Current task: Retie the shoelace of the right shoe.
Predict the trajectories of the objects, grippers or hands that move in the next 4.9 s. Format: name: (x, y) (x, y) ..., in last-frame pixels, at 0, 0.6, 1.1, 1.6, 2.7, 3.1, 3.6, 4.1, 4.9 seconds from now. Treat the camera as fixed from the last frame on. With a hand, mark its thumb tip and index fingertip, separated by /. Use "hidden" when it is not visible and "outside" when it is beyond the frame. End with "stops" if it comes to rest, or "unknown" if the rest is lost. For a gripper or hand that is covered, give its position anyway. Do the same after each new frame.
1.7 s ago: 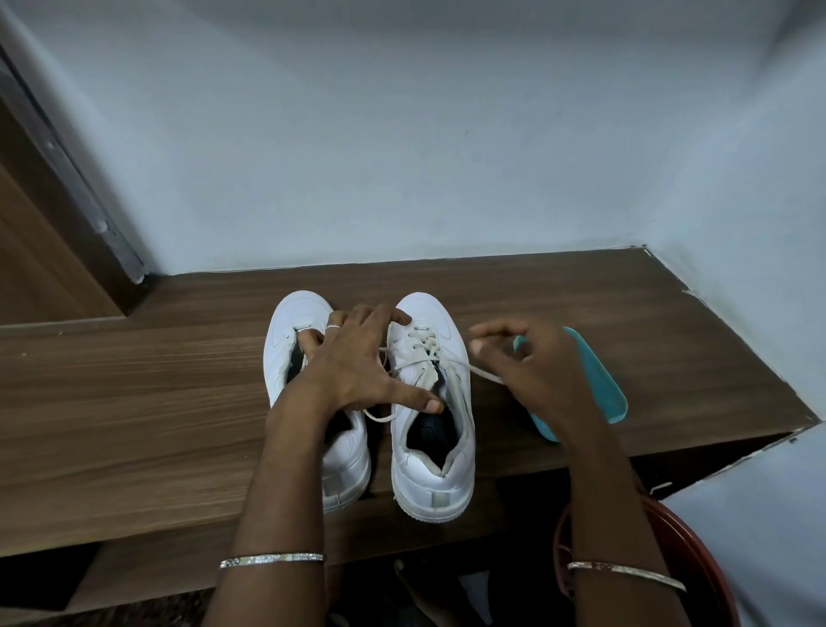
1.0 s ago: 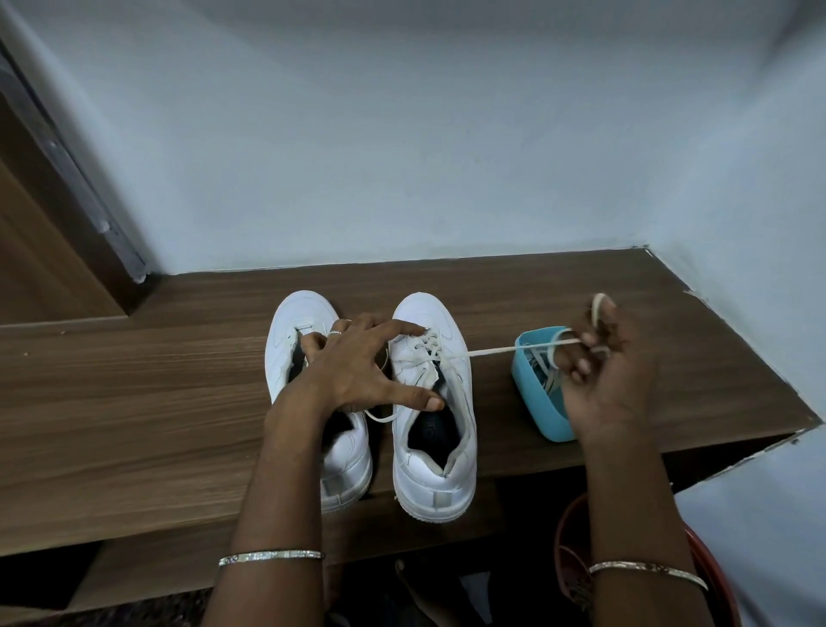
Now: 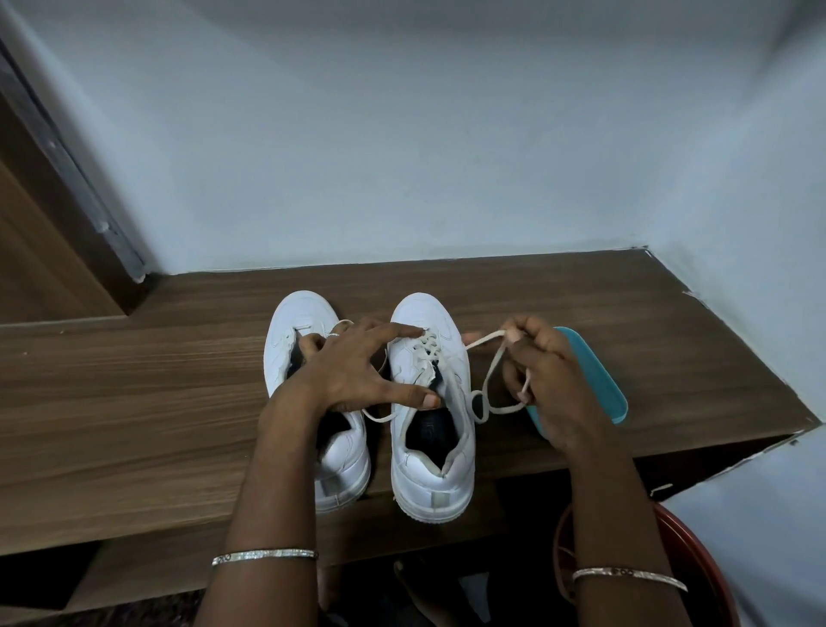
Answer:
white shoelace: (483, 362) (434, 362) (433, 363) (428, 361) (434, 367) (432, 364) (422, 368) (417, 366) (390, 360)
left hand: (439, 396)/(422, 328) (425, 387)/(406, 378) (424, 385)/(416, 388) (397, 363)/(393, 381) (424, 394)/(409, 381) (403, 391)/(407, 378) (397, 390)/(399, 382) (390, 376)/(403, 376) (336, 314)/(338, 317)
right hand: (508, 331)/(502, 341) (448, 360)/(448, 362) (453, 348)/(458, 375) (451, 359)/(455, 390) (446, 353)/(442, 347) (435, 366)/(442, 347) (416, 378)/(429, 355) (414, 380)/(442, 367) (419, 384)/(431, 363)

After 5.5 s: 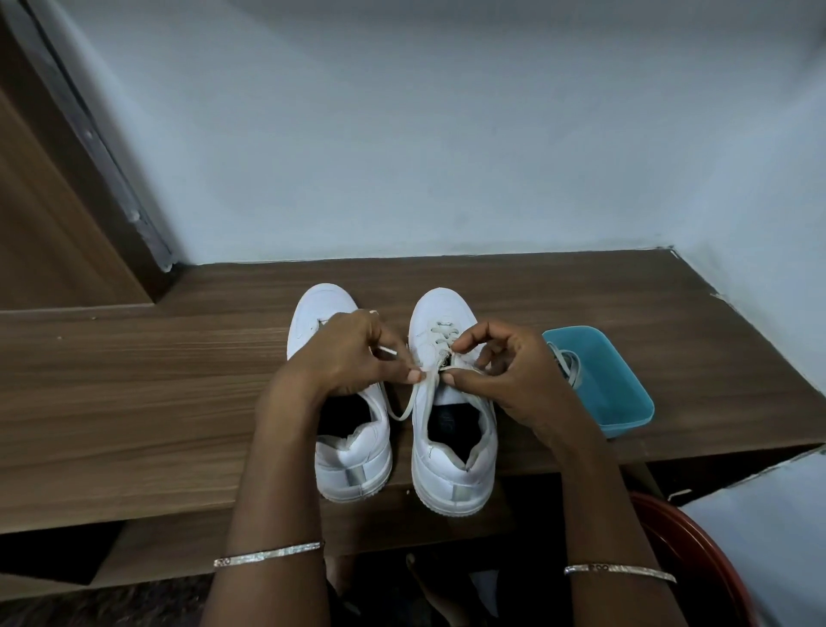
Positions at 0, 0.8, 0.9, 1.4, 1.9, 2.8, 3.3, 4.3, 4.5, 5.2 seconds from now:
white shoelace: (432, 359) (436, 358) (435, 357) (414, 366) (418, 371) (396, 341) (412, 340) (436, 347) (438, 353) (432, 358)
left hand: (426, 379)/(420, 369) (432, 380)/(424, 368) (429, 359)/(421, 363) (397, 297)/(382, 319) (417, 348)/(409, 357) (388, 285)/(401, 275) (426, 305)/(445, 276) (435, 302)/(471, 276) (463, 308)/(482, 316) (443, 340)/(443, 337)
right hand: (445, 374)/(457, 351) (443, 397)/(452, 331) (443, 395)/(452, 331) (444, 391)/(461, 351) (452, 382)/(455, 353) (431, 354)/(443, 342) (409, 329)/(408, 338) (467, 328)/(448, 332) (443, 349)/(453, 364) (455, 373)/(468, 353)

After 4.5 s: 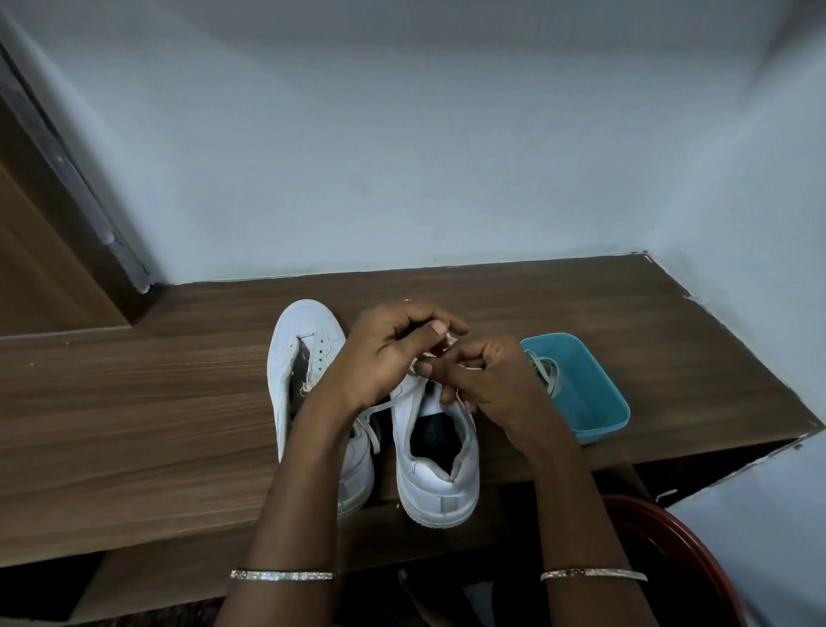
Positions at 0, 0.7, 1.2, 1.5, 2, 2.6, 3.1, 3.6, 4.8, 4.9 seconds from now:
white shoelace: (416, 366) (410, 371) (414, 375) (423, 378) (428, 381) (452, 377) (464, 359) (452, 385) (428, 376) (426, 375)
left hand: (438, 321)/(458, 328) (421, 353)/(421, 350) (427, 381)/(424, 379) (434, 382)/(428, 382) (451, 390)/(428, 371) (447, 422)/(409, 324) (443, 422)/(433, 340) (444, 420)/(432, 339) (419, 387)/(404, 358) (414, 392)/(400, 380)
right hand: (420, 362)/(430, 377) (434, 385)/(446, 365) (443, 383)/(448, 382) (447, 384)/(445, 381) (450, 363)/(446, 373) (501, 340)/(504, 355) (510, 335)/(489, 347) (468, 365)/(464, 360) (452, 379)/(451, 363) (446, 378)/(441, 365)

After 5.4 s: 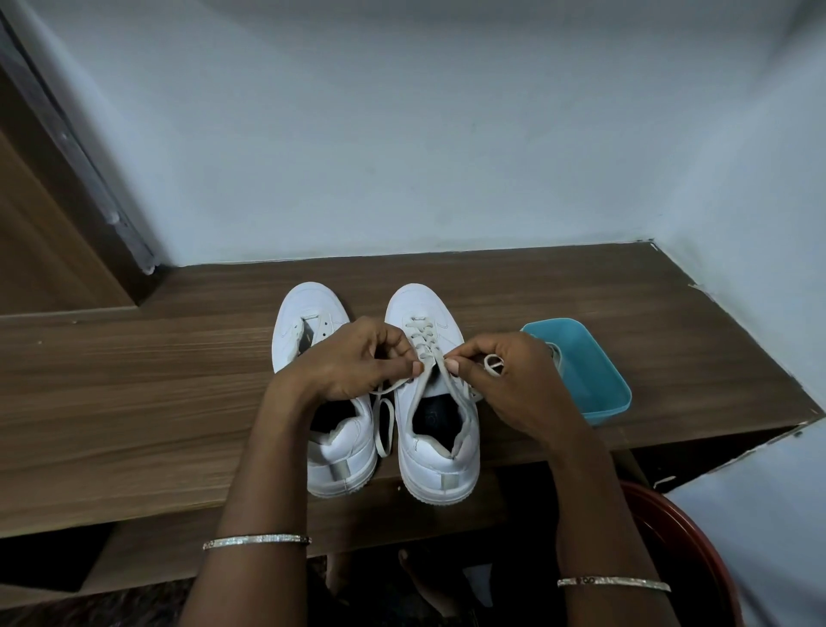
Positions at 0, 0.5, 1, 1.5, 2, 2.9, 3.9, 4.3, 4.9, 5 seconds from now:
white shoelace: (431, 358) (428, 353) (432, 352) (431, 351) (435, 341) (424, 354) (435, 349) (444, 336) (423, 343) (423, 343)
left hand: (421, 366)/(417, 374) (407, 358)/(400, 368) (427, 319)/(412, 351) (417, 295)/(416, 338) (431, 261)/(441, 344) (402, 311)/(422, 319) (437, 329)/(447, 313) (416, 326)/(414, 339) (410, 298)/(414, 327) (412, 302)/(414, 328)
right hand: (450, 359)/(448, 358) (462, 359)/(456, 364) (449, 371)/(464, 390) (458, 359)/(470, 375) (451, 289)/(423, 308) (431, 358)/(433, 344) (471, 294)/(450, 314) (537, 271)/(535, 262) (407, 341)/(413, 323) (409, 339)/(415, 326)

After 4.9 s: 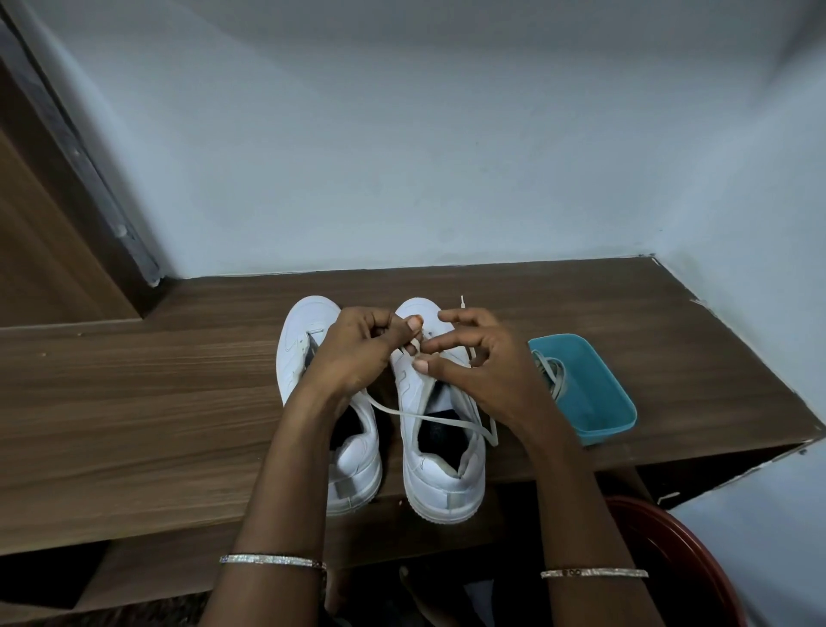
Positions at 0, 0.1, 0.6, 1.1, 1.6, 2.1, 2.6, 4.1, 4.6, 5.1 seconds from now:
white shoelace: (429, 359) (429, 359) (457, 354) (461, 368) (441, 366) (444, 368) (441, 374) (442, 369) (441, 364) (442, 353)
left hand: (416, 315)/(419, 343) (418, 318)/(419, 344) (415, 325)/(420, 331) (416, 335)/(422, 343) (423, 326)/(424, 330) (398, 367)/(381, 374) (407, 298)/(387, 329) (416, 299)/(413, 339) (432, 335)/(451, 337) (444, 339)/(441, 334)
right hand: (414, 358)/(419, 340) (415, 356)/(421, 342) (542, 296)/(544, 311) (567, 323)/(571, 322) (445, 350)/(446, 338) (499, 342)/(497, 349) (478, 332)/(493, 346) (484, 315)/(470, 341) (462, 321)/(443, 322) (447, 329)/(437, 321)

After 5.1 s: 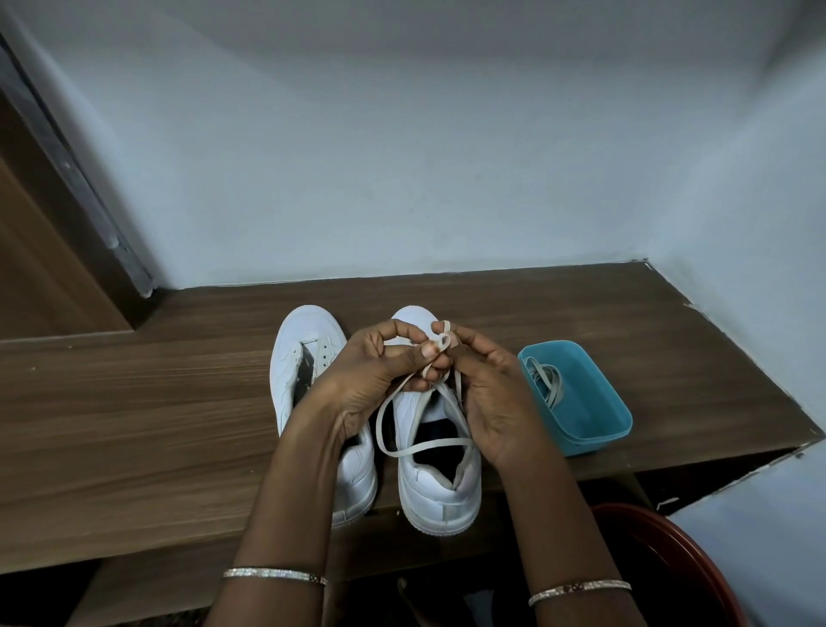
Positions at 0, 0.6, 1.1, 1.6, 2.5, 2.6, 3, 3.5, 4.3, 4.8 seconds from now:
left hand: (437, 348)/(434, 343) (437, 350)/(438, 345) (437, 348)/(422, 349) (439, 355)/(436, 343) (421, 358)/(429, 359) (422, 358)/(428, 357) (428, 361)/(434, 353) (430, 356)/(437, 353) (416, 339)/(419, 358) (406, 357)/(399, 351)
right hand: (440, 338)/(430, 330) (441, 348)/(430, 348) (444, 341)/(431, 355) (444, 337)/(436, 346) (441, 348)/(453, 341) (440, 355)/(451, 341) (439, 372)/(445, 355) (440, 375)/(440, 348) (455, 343)/(453, 353) (470, 347)/(472, 352)

